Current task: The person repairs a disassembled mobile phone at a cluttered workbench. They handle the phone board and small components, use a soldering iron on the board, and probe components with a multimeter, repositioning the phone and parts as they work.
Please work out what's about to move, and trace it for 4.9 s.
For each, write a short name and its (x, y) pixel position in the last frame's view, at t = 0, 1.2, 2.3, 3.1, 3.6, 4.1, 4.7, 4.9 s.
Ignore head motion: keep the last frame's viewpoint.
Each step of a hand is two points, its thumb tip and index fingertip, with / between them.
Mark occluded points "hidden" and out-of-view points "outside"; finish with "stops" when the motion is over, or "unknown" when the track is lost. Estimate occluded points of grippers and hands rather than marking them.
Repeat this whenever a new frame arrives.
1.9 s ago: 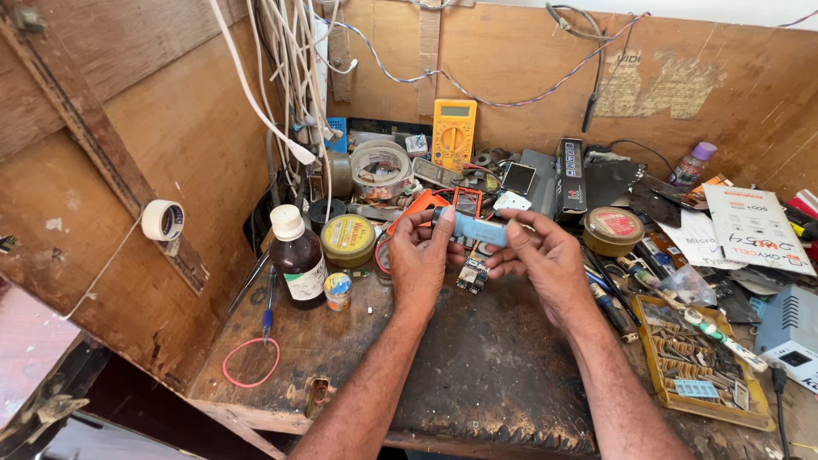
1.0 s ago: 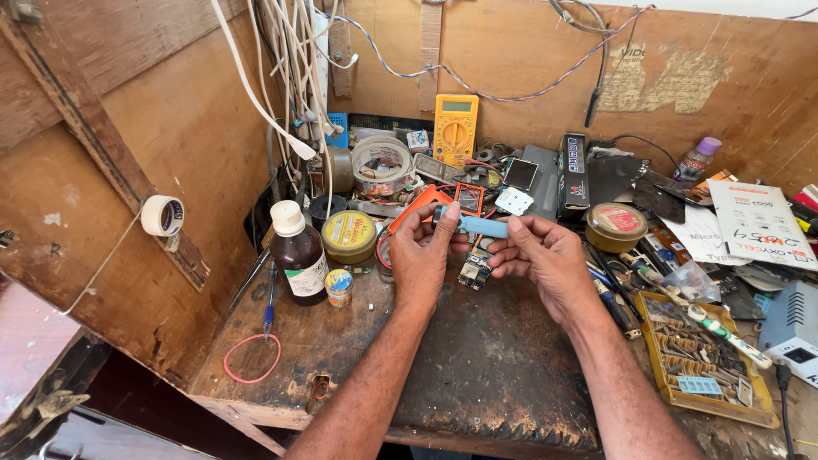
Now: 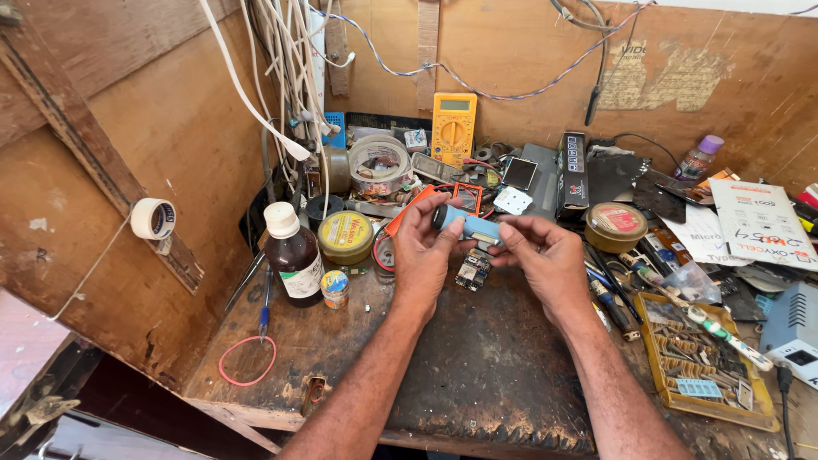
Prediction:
light blue flashlight: (474, 227) (481, 225) (552, 186) (553, 199) stops
left hand: (459, 223)/(447, 197) (455, 224)/(452, 193) (456, 239)/(455, 219) (485, 286)/(463, 242) (484, 288)/(459, 254) (484, 282)/(455, 255) stops
right hand: (505, 231)/(499, 221) (491, 247)/(496, 217) (541, 204)/(571, 192) (537, 226)/(544, 225) (525, 244)/(539, 231) (511, 260)/(531, 238) (520, 259)/(534, 236) (519, 260)/(534, 236)

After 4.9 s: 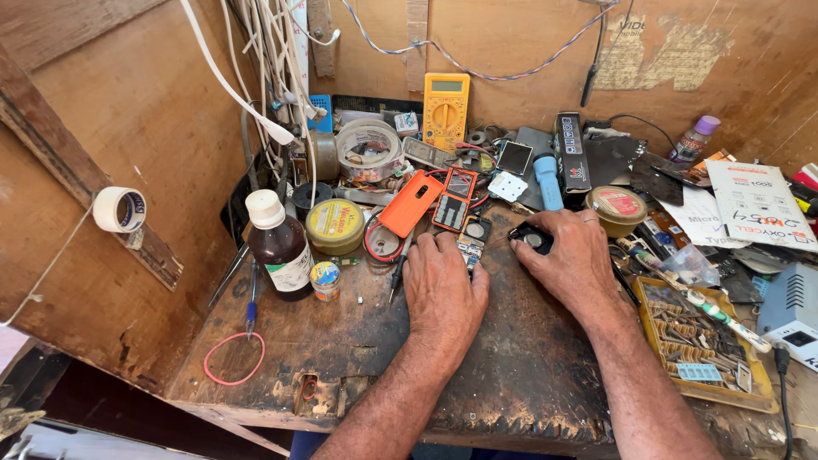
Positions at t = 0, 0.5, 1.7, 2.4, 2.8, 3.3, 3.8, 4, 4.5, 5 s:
phone circuit board with screen: (470, 245) (470, 245) (470, 245) (470, 245) (477, 245) (485, 236) (471, 242) (472, 241) (467, 227) (470, 227)
black phone housing frame: (532, 240) (532, 240) (532, 240) (532, 240) (533, 239) (539, 237) (536, 237) (530, 255) (521, 260) (521, 261)
left hand: (479, 268)/(451, 247) (480, 252)/(451, 238) (485, 265)/(450, 240) (483, 265)/(445, 244) (482, 265)/(457, 232) (489, 242)/(472, 238) (470, 226)/(458, 224) (470, 227)/(457, 227) (462, 229)/(452, 212) (463, 231)/(455, 213)
right hand: (516, 246)/(531, 222) (526, 224)/(538, 208) (546, 217)/(553, 214) (514, 252)/(542, 229) (515, 252)/(541, 227) (516, 250)/(543, 226) (513, 249)/(538, 223) (510, 242)/(537, 226) (524, 237)/(534, 224) (526, 235)/(535, 225)

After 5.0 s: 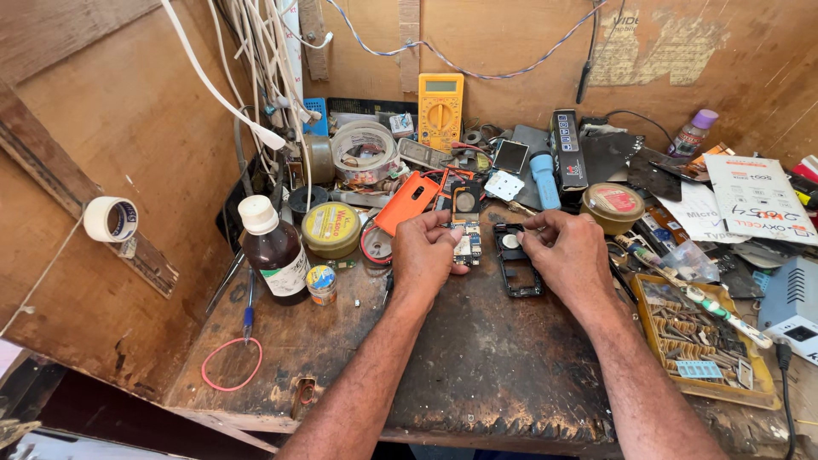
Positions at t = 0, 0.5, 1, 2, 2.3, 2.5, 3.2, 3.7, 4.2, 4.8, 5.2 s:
phone circuit board with screen: (467, 227) (468, 226) (484, 249) (468, 256) (471, 261) (467, 259) (466, 257) (464, 248) (450, 241) (449, 235) (449, 232)
black phone housing frame: (516, 261) (518, 262) (519, 261) (521, 255) (521, 255) (518, 263) (517, 262) (521, 257) (523, 244) (527, 234) (522, 240)
left hand: (459, 232)/(451, 214) (459, 229)/(453, 209) (464, 239)/(477, 227) (452, 245)/(459, 233) (464, 236)/(457, 241) (459, 244)/(455, 238) (460, 258)/(460, 248) (455, 255)/(458, 239) (441, 248)/(442, 230) (441, 243)/(439, 222) (440, 239)/(438, 219)
right hand: (522, 234)/(531, 223) (525, 234)/(531, 225) (524, 235)/(535, 225) (502, 261)/(489, 247) (502, 260)/(491, 248) (524, 230)/(527, 223) (513, 241)/(533, 253) (521, 233)/(535, 243) (530, 222)/(537, 228) (536, 215)/(544, 221) (530, 222)/(537, 228)

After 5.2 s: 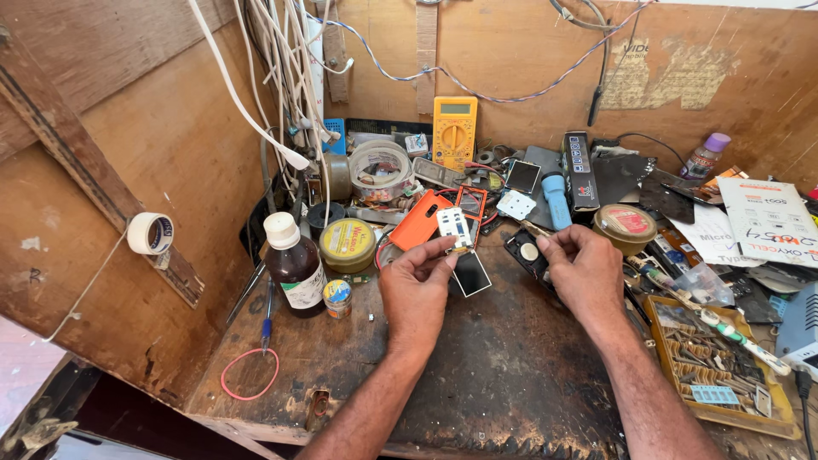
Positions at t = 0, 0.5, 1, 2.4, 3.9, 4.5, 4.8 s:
phone circuit board with screen: (463, 250) (469, 256) (474, 261) (473, 272) stops
black phone housing frame: (534, 261) (540, 287) stops
left hand: (454, 257)/(452, 238) (460, 264)/(462, 245) (465, 267)/(468, 249) (465, 274)/(466, 256) (471, 278)/(468, 269) (509, 310)/(464, 257) (492, 310)/(464, 258)
right hand: (542, 242)/(549, 248) (506, 253)/(507, 240) (496, 264)/(501, 256) (528, 253)/(527, 238) (536, 256)/(539, 251) stops

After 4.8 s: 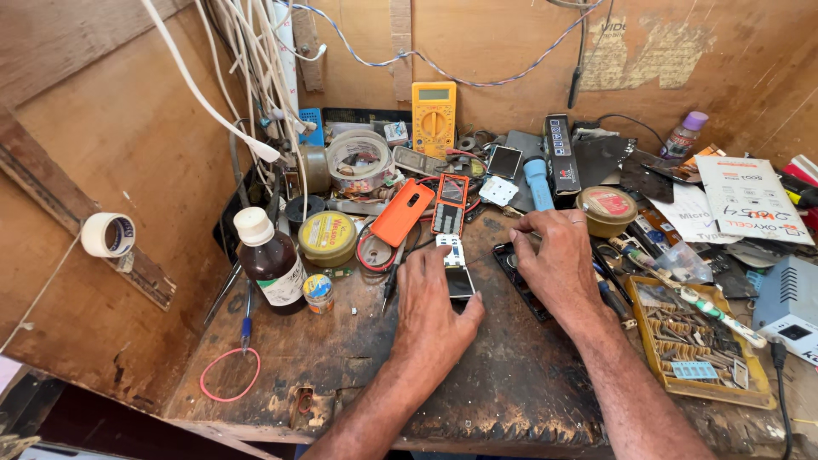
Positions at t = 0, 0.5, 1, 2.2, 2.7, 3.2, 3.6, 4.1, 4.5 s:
phone circuit board with screen: (454, 266) (454, 265) (460, 264) (462, 265) (469, 272) (469, 272) (466, 259) (465, 265) (468, 277)
left hand: (475, 298)/(445, 247) (483, 293)/(448, 249) (443, 260)/(451, 231) (459, 268)/(457, 229) (463, 264)/(460, 225) (461, 265)/(458, 223) (463, 266)/(457, 223) (455, 256)/(451, 216) (469, 264)/(459, 221)
right hand: (515, 237)/(520, 230) (505, 243)/(509, 231) (477, 268)/(477, 252) (480, 261)/(482, 254) stops

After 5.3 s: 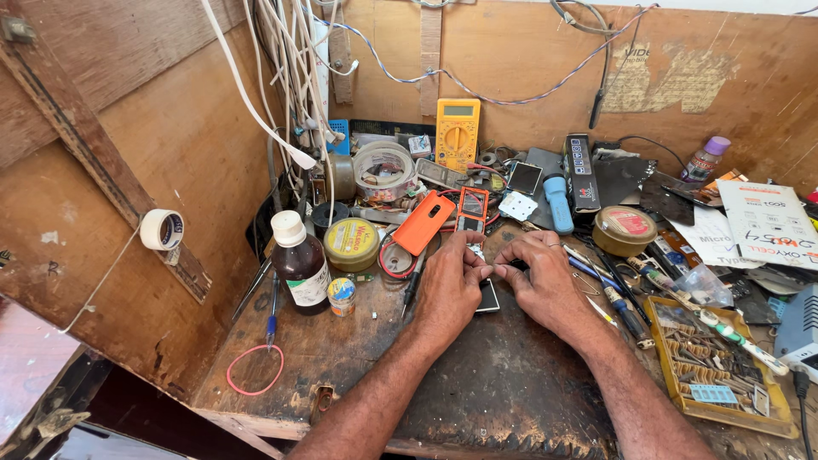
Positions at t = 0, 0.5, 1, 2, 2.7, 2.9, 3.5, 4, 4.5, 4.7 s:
left hand: (483, 267)/(480, 239) (482, 268)/(479, 245) (480, 268)/(476, 243) (475, 269)/(471, 243) (481, 269)/(472, 238) (477, 271)/(472, 237) (476, 272)/(471, 240) (497, 292)/(470, 249) (505, 302)/(472, 250) (487, 275)/(464, 250)

